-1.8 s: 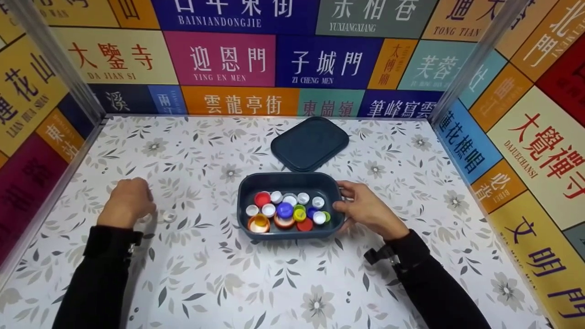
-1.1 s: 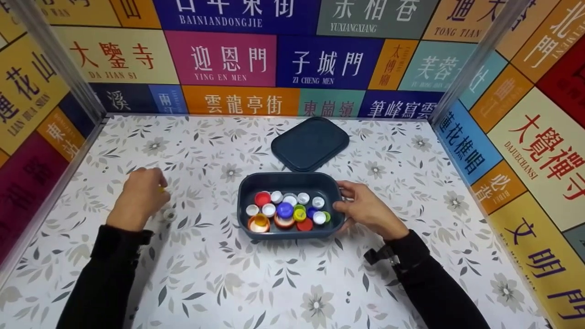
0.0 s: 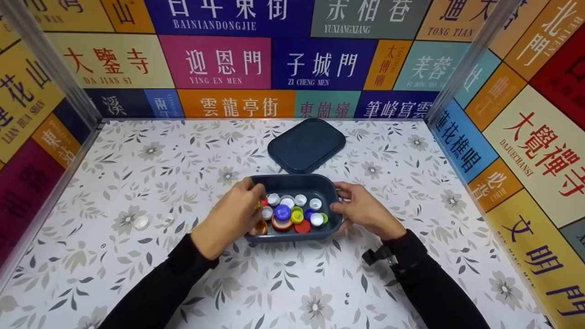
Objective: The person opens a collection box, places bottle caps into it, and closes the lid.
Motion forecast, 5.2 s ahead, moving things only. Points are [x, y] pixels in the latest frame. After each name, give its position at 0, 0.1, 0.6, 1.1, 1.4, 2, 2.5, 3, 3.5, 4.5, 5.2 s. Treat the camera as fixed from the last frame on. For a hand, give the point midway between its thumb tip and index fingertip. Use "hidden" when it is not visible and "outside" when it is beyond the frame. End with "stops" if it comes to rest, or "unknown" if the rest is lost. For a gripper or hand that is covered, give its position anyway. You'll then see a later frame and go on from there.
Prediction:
yellow bottle cap: [260, 204] [260, 205] [262, 211] [261, 210] [264, 217] stops
left hand: [265, 200] [268, 202] [270, 207] [271, 203] [268, 199] [224, 187] [185, 207] [166, 219] [158, 220] [177, 202] [247, 196]

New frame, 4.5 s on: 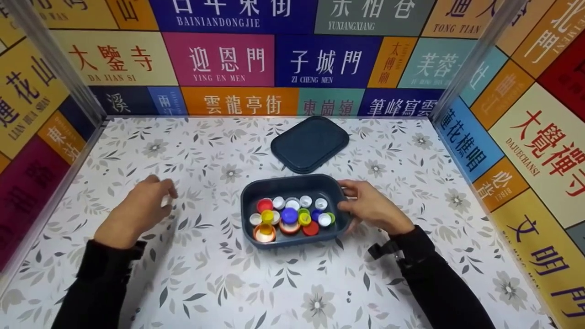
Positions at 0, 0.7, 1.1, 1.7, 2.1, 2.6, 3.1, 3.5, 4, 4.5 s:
left hand: [181, 199] [249, 193] [271, 200] [288, 203] [288, 202] [286, 201] [261, 184] [218, 185] [198, 204] [196, 208]

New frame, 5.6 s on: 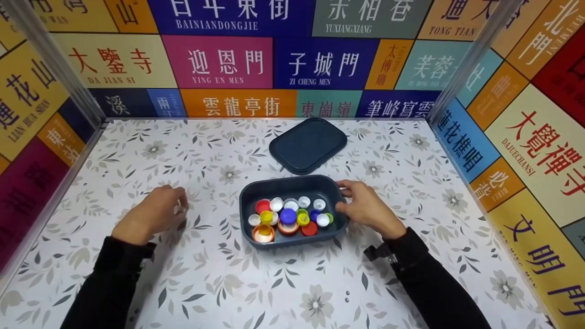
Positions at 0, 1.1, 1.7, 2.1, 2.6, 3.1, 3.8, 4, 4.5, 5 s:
dark blue plastic box: [293, 211] [293, 211] [293, 211] [293, 211] [293, 211] [293, 210] [290, 206] [287, 205] [284, 205] [284, 198]
left hand: [191, 206] [293, 205] [304, 203] [304, 204] [304, 207] [272, 191] [247, 188] [244, 189] stops

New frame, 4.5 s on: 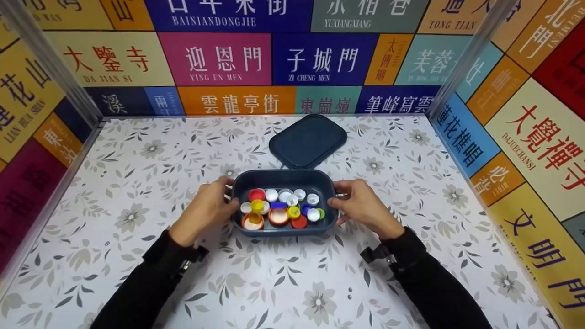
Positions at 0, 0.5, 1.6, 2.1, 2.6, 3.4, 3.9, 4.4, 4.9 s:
dark blue plastic box: [285, 203] [285, 196] [264, 191] [266, 191] [271, 190] [290, 196] stops
left hand: [243, 188] [242, 185] [227, 182] [231, 181] [233, 182] [249, 186] stops
right hand: [331, 191] [334, 180] [321, 176] [325, 175] unknown

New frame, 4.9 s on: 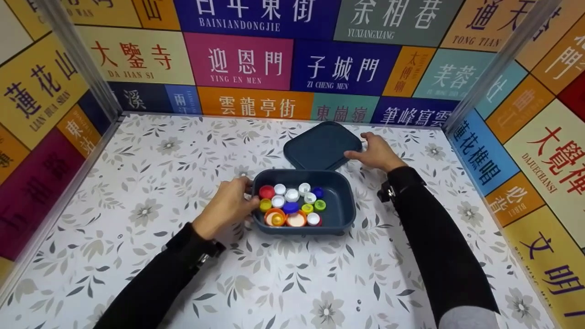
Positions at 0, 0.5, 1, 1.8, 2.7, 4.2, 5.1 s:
left hand: [262, 191] [264, 191] [264, 191] [264, 193] [264, 192] [289, 158] [277, 164]
right hand: [359, 139] [351, 140] [353, 143] [346, 142] [359, 146] [363, 144] [383, 142]

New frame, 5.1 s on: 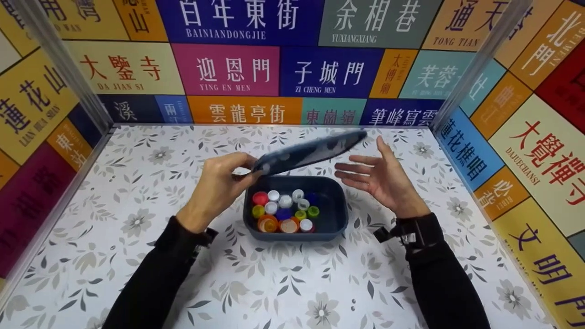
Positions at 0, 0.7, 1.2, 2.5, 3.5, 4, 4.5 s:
dark blue box lid: [309, 153] [308, 173] [300, 175] [295, 202] stops
left hand: [266, 168] [259, 161] [256, 165] [255, 191] [276, 187] [303, 194] [309, 194]
right hand: [370, 143] [352, 162] [348, 162] [341, 192] [334, 185] [312, 190] [310, 192]

